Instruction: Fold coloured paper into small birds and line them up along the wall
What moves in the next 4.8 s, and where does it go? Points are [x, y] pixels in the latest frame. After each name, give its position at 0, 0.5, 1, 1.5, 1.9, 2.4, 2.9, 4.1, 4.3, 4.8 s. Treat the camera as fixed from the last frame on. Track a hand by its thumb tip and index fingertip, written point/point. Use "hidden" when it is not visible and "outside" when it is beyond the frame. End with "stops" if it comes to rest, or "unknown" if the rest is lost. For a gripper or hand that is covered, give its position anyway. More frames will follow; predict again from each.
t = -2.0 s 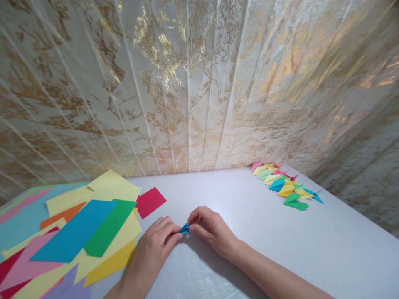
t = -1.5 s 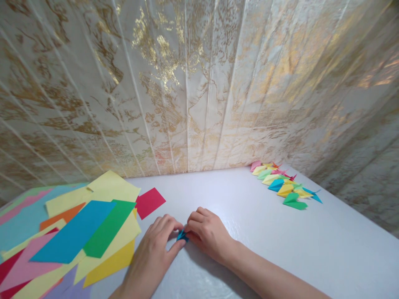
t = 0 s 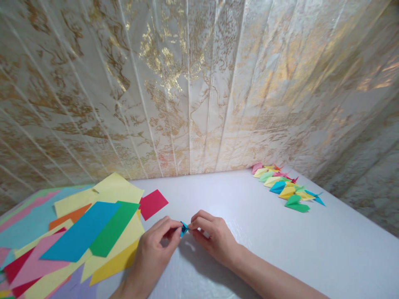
blue paper bird: [184, 228] [184, 228] [187, 221] [184, 230] [186, 226] [187, 228] [189, 230] [184, 231] [183, 231] [186, 234]
left hand: [179, 228]/[183, 232] [178, 227]/[181, 231] [183, 231]/[179, 220] [188, 236]/[187, 234] [183, 230]/[184, 235] [181, 228]/[180, 246] [185, 232]/[183, 241] [179, 233]/[183, 226] [176, 237]/[181, 232] [174, 235]/[181, 227]
right hand: [194, 230]/[189, 236] [191, 229]/[191, 233] [195, 221]/[196, 224] [196, 228]/[198, 234] [192, 229]/[194, 226] [187, 231]/[193, 234] [185, 234]/[191, 236] [196, 227]/[190, 232] [198, 228]/[191, 235] [198, 234]/[187, 234]

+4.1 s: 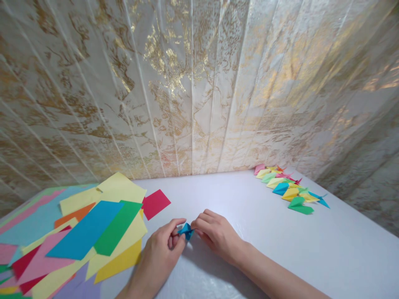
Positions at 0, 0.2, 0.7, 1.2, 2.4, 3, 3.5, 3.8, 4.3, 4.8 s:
blue paper bird: [186, 231] [186, 232] [189, 235] [198, 228] [316, 201] stops
left hand: [182, 233]/[185, 226] [178, 237]/[184, 232] [176, 235]/[183, 227] [175, 230]/[181, 224] [174, 231]/[177, 230] [175, 231]/[180, 233] [127, 216]/[139, 201] [101, 214]/[122, 195] [129, 217]/[139, 208] [146, 214]/[143, 210]
right hand: [199, 227]/[192, 233] [200, 229]/[193, 236] [201, 234]/[189, 235] [200, 226]/[196, 228] [317, 202]/[313, 205] [285, 186]/[279, 186] [191, 244]/[180, 251] stops

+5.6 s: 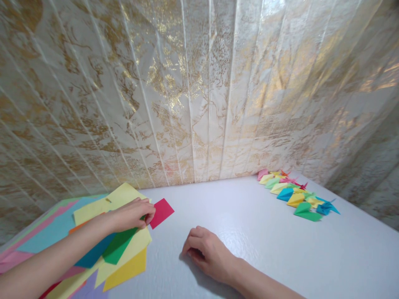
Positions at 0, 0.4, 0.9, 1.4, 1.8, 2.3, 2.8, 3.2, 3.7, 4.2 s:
bright yellow paper sheet: [127, 270] [152, 233] [195, 231] [211, 248] [215, 253] [211, 253] [209, 239] stops
small red paper square: [161, 213] [161, 213] [161, 213] [161, 213] [161, 213] [158, 214] [148, 221] stops
left hand: [142, 225]/[145, 226] [142, 204]/[144, 209] [212, 253]/[217, 253] [197, 209]/[195, 196] [190, 219]/[186, 203] [165, 241]/[163, 214] [196, 268]/[199, 236] [187, 265]/[205, 251] [209, 291]/[206, 252] [210, 298]/[208, 254]
right hand: [194, 252]/[183, 260] [194, 253]/[182, 260] [215, 251]/[207, 248] [228, 249]/[224, 254] [234, 264]/[216, 254] [233, 263]/[216, 258] [223, 244]/[219, 250] [213, 229]/[210, 229] [212, 228]/[210, 229] [211, 227]/[208, 226]

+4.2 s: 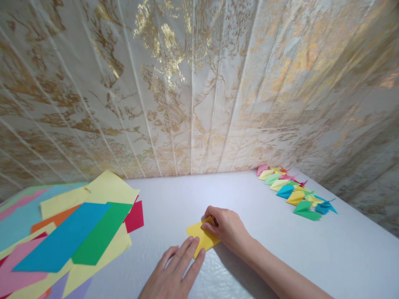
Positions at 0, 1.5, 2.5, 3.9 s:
bright yellow paper sheet: [203, 237] [204, 235] [197, 240] [190, 232]
left hand: outside/[203, 254] outside/[199, 257] [191, 261]/[196, 261] [172, 261]/[185, 243]
right hand: [207, 224]/[204, 223] [214, 245]/[203, 229] [207, 275]/[196, 240] [192, 224]/[188, 225]

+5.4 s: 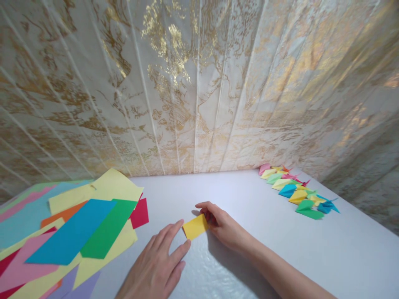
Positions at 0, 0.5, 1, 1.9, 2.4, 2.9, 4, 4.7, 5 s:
bright yellow paper sheet: [195, 227] [199, 234] [195, 234] [195, 232] [196, 230] [198, 230] [199, 231] [198, 232] [192, 243]
left hand: [175, 256]/[190, 244] [180, 262]/[194, 244] [186, 269]/[193, 253] [188, 270]/[199, 252] [188, 270]/[204, 251] [189, 274]/[204, 250] [185, 275]/[201, 253] [188, 268]/[201, 249] [183, 265]/[197, 247]
right hand: [213, 229]/[196, 210] [208, 229]/[201, 239] [204, 242]/[207, 247] [205, 238]/[209, 241] [205, 238]/[210, 241] [207, 237]/[206, 235] [208, 242]/[204, 231] [217, 243]/[205, 244] [210, 241]/[198, 246]

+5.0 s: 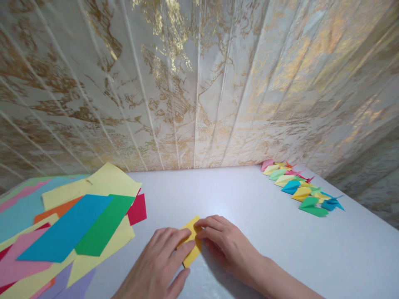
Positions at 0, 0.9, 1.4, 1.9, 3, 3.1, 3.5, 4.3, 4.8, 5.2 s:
bright yellow paper sheet: [191, 240] [195, 232] [196, 232] [197, 230] [193, 234] [194, 234] [194, 232] [192, 234] [190, 239] [193, 255]
left hand: [181, 262]/[196, 245] [185, 228]/[189, 240] [183, 228]/[189, 238] [182, 229]/[189, 238] [182, 237]/[188, 243] [182, 237]/[188, 242] [182, 236]/[187, 242] [176, 242]/[189, 247] [179, 242]/[191, 232] [179, 246]/[193, 247]
right hand: [209, 238]/[196, 244] [211, 260]/[194, 260] [208, 262]/[196, 266] [205, 262]/[194, 263] [206, 268]/[193, 262] [206, 269]/[191, 261] [198, 270]/[191, 261] [207, 258]/[201, 266] [210, 251]/[191, 239] [213, 247]/[195, 244]

